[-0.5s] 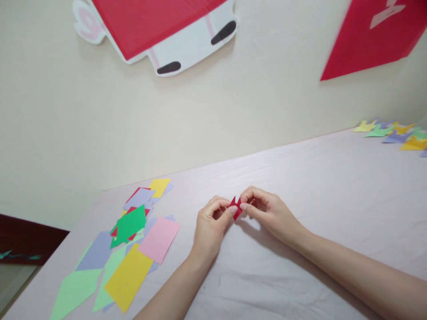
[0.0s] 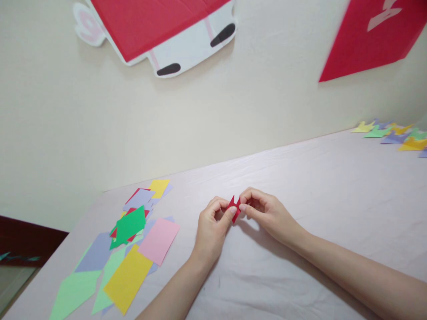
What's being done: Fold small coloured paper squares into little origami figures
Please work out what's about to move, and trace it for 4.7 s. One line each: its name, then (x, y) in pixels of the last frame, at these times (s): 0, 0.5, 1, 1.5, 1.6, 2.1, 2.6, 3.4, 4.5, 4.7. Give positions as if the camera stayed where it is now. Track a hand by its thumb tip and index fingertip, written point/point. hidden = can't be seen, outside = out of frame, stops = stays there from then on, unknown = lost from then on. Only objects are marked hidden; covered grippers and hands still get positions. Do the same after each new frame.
red origami crane: (234, 208) (234, 206) (239, 208) (238, 209) (239, 209) (241, 205) stops
left hand: (235, 207)/(237, 214) (235, 205)/(235, 209) (235, 206)/(234, 209) (234, 205)/(235, 210) (235, 206)/(236, 211) (238, 208)/(238, 215) (240, 207)/(240, 215) (243, 205)/(246, 214) (239, 204)/(245, 215) (238, 204)/(240, 212)
right hand: (239, 205)/(242, 210) (238, 206)/(243, 215) (237, 208)/(241, 215) (238, 208)/(242, 214) (239, 208)/(242, 213) (239, 206)/(243, 213) (238, 203)/(243, 210) (240, 199)/(249, 209) (243, 194)/(242, 195) (241, 198)/(244, 205)

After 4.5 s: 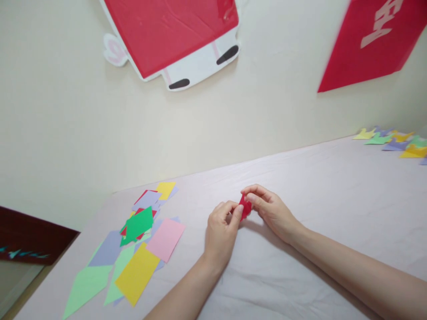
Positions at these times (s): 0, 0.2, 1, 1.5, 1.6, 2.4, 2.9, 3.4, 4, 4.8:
red origami crane: (245, 206) (244, 205) (249, 206) (246, 203) (248, 207) (247, 206) (252, 205) (251, 204) (253, 210) (247, 203)
left hand: (242, 207)/(247, 217) (241, 206)/(243, 214) (241, 207)/(243, 209) (241, 206)/(240, 210) (241, 205)/(240, 212) (243, 205)/(244, 211) (247, 207)/(247, 211) (243, 206)/(245, 210) (245, 208)/(245, 215) (242, 203)/(243, 208)
right hand: (246, 197)/(245, 198) (244, 200)/(246, 207) (246, 202)/(246, 206) (244, 206)/(244, 212) (246, 207)/(243, 212) (247, 204)/(242, 209) (248, 204)/(244, 209) (247, 204)/(249, 208) (246, 204)/(248, 208) (247, 198)/(253, 209)

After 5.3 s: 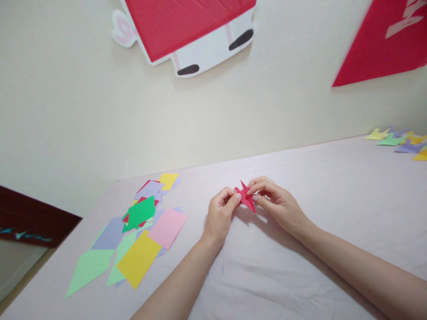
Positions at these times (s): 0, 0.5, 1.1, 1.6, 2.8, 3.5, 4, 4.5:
red origami crane: (246, 196) (250, 197) (247, 194) (246, 190) (246, 194) (249, 202) (254, 201) (250, 201)
left hand: (240, 195)/(239, 204) (250, 199)/(246, 205) (246, 196)/(246, 200) (245, 196)/(242, 196) (247, 199)/(249, 206) (254, 206)/(255, 214) (255, 202)/(261, 215) (258, 206)/(257, 215)
right hand: (253, 196)/(249, 198) (250, 195)/(256, 198) (249, 195)/(251, 197) (249, 197)/(255, 198) (247, 197)/(252, 204) (250, 193)/(252, 206) (252, 189)/(257, 204) (251, 190)/(256, 203)

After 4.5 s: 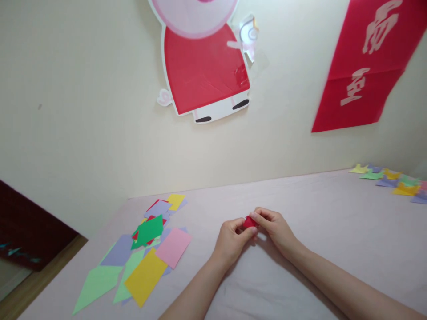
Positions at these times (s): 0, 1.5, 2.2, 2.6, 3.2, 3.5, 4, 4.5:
red origami crane: (250, 223) (248, 221) outside outside outside outside hidden hidden
left hand: (257, 229)/(257, 237) (246, 225)/(251, 226) (252, 232)/(252, 233) (252, 230)/(253, 233) (251, 230)/(253, 234) (251, 230)/(254, 233) (233, 225)/(240, 220) (163, 235)/(156, 224)
right hand: (250, 213)/(255, 226) (253, 220)/(251, 224) outside outside outside outside (269, 225)/(268, 218) (268, 225)/(266, 218)

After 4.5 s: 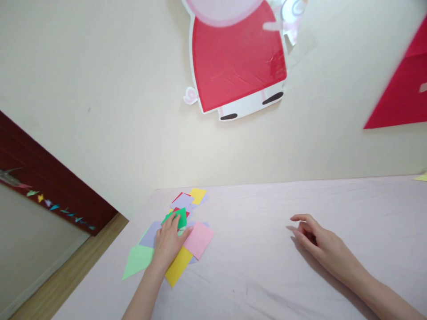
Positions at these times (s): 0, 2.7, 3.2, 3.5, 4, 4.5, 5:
yellow paper square: (179, 265) (271, 233) (271, 234) (266, 233) (285, 256) (277, 253) (277, 253)
left hand: (187, 226)/(181, 215) (252, 244)/(268, 234) (254, 242)/(267, 243) (253, 246)/(263, 244) (266, 269)/(276, 274) (260, 291)/(271, 260) (281, 303)/(276, 267)

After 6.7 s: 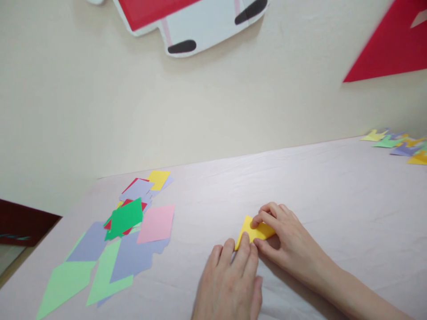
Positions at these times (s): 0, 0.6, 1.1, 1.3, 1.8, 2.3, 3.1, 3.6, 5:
yellow paper square: (254, 232) (256, 232) (256, 231) (254, 233) (254, 233) (266, 250) (258, 239) (249, 227) (250, 225)
left hand: (256, 275)/(255, 244) (254, 272)/(256, 249) (261, 273)/(260, 246) (251, 271)/(248, 253) (237, 262)/(240, 234) (256, 271)/(262, 230) (267, 292)/(256, 241) (241, 267)/(245, 233) (255, 264)/(254, 236)
right hand: (263, 236)/(255, 231) (287, 230)/(268, 223) (270, 236)/(259, 226) (272, 234)/(261, 226) (271, 241)/(255, 224) (272, 225)/(269, 240) (278, 240)/(255, 235) (263, 223)/(263, 230) (254, 218)/(249, 220)

